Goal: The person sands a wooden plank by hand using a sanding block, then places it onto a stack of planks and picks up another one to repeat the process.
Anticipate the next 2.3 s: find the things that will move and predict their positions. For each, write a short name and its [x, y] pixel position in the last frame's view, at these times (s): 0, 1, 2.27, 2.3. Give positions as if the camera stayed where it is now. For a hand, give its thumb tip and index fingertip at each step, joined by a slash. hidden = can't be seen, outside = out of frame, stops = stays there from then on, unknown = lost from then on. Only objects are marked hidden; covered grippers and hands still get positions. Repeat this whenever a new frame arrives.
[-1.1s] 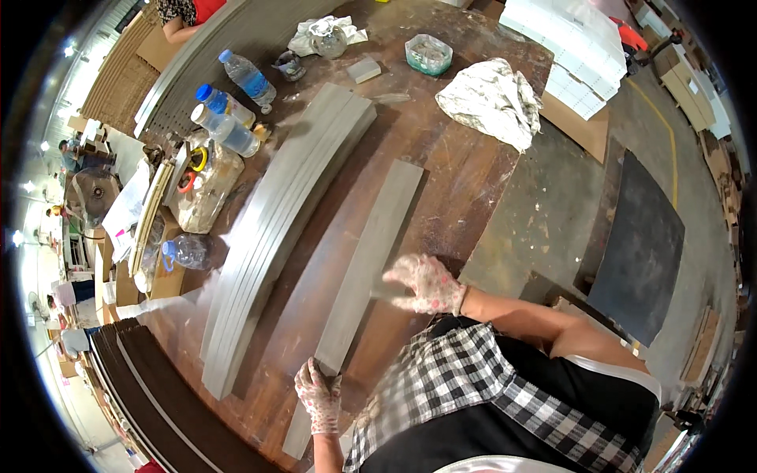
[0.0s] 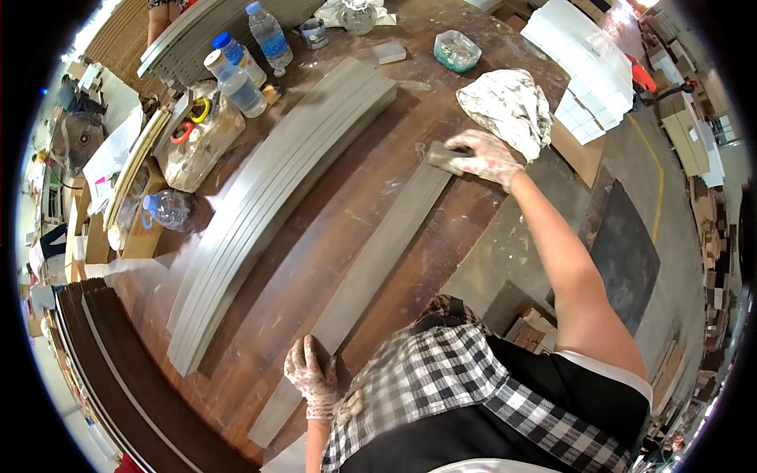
long grey wooden plank: [358, 287] [331, 332] [148, 399] [147, 397]
small grey sanding block: [446, 157] [352, 249] [260, 280] [263, 277]
left hand: [332, 359]/[307, 337] [265, 421]/[251, 432] [157, 401]/[147, 409] [158, 400]/[149, 409]
right hand: [454, 166]/[451, 148] [364, 252]/[353, 237] [278, 287]/[264, 266] [280, 283]/[267, 263]

